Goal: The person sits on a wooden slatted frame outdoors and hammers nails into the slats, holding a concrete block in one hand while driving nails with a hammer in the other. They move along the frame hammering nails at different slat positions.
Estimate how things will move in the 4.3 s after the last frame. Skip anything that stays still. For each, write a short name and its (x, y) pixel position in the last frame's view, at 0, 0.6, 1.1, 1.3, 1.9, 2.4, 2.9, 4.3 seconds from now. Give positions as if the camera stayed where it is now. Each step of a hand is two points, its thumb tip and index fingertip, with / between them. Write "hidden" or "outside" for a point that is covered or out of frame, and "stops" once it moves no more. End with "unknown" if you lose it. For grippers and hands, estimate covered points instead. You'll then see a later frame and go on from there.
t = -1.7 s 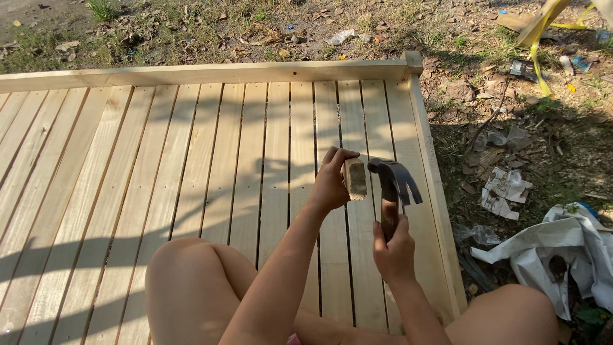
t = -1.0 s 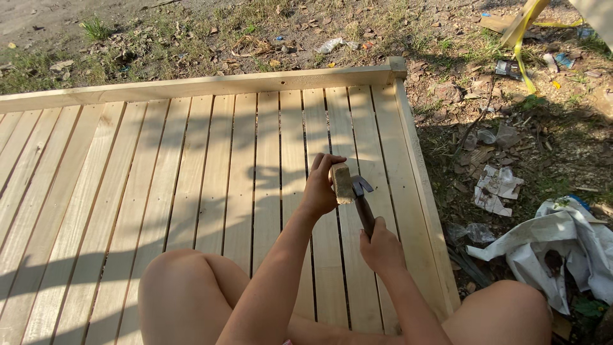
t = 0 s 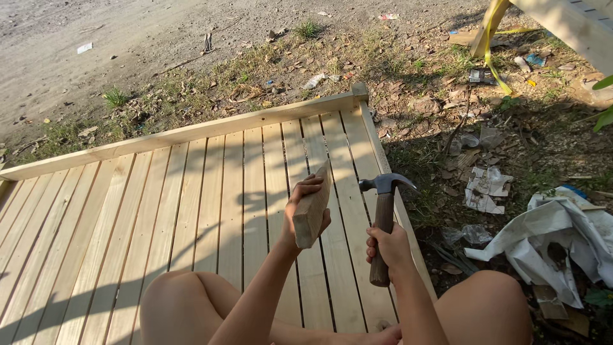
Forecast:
claw hammer with wooden handle: (384, 220) (389, 217) (363, 237) (392, 267) (365, 235) (422, 231) (386, 209) (378, 221)
short wooden block: (312, 206) (325, 208) (333, 192) (337, 192) (338, 185) (335, 182) stops
left hand: (328, 209)/(320, 185) (342, 205)/(330, 181) (351, 196)/(337, 171) (353, 197)/(340, 170) (349, 192)/(340, 166) stops
right hand: (369, 228)/(372, 229) (374, 231)/(377, 234) (359, 265)/(369, 258) (366, 271)/(370, 264) (359, 258)/(370, 257) (408, 240)/(408, 251) (371, 226)/(380, 226) (371, 226)/(376, 239)

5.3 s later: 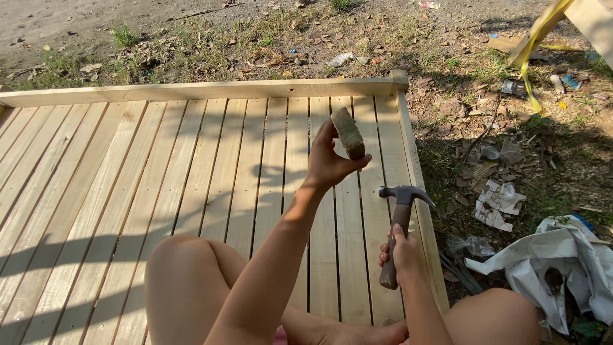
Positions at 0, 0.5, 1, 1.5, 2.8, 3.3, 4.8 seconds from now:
claw hammer with wooden handle: (399, 225) (369, 201) (411, 197) (366, 195) (317, 211) (293, 207) (275, 185)
short wooden block: (348, 134) (305, 231) (348, 218) hidden (328, 182) stops
left hand: (369, 156)/(350, 122) (325, 206)/(299, 208) (373, 202)/(341, 193) (264, 201)/(237, 193) (251, 210)/(226, 204) (253, 210)/(228, 204) (246, 199)/(216, 195)
right hand: (397, 223)/(389, 234) (363, 221)/(375, 224) (400, 206)/(401, 215) (355, 214)/(361, 220) (315, 226)/(324, 232) (294, 220)/(302, 226) (269, 200)/(281, 199)

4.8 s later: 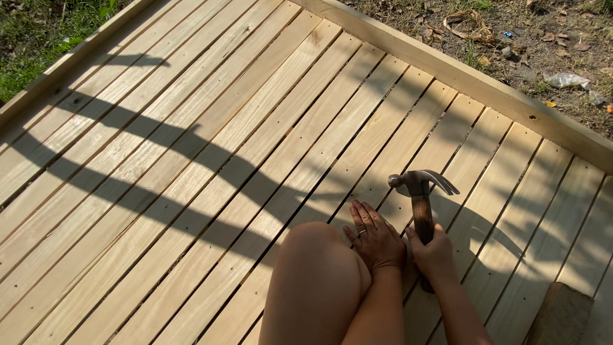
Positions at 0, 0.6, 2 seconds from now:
claw hammer with wooden handle: (422, 216) (395, 208) (326, 158)
left hand: (387, 216)/(360, 192) (312, 152)/(298, 126) (302, 173)/(285, 149)
right hand: (407, 229)/(417, 232) (383, 221)/(395, 226) (326, 170)/(335, 170)

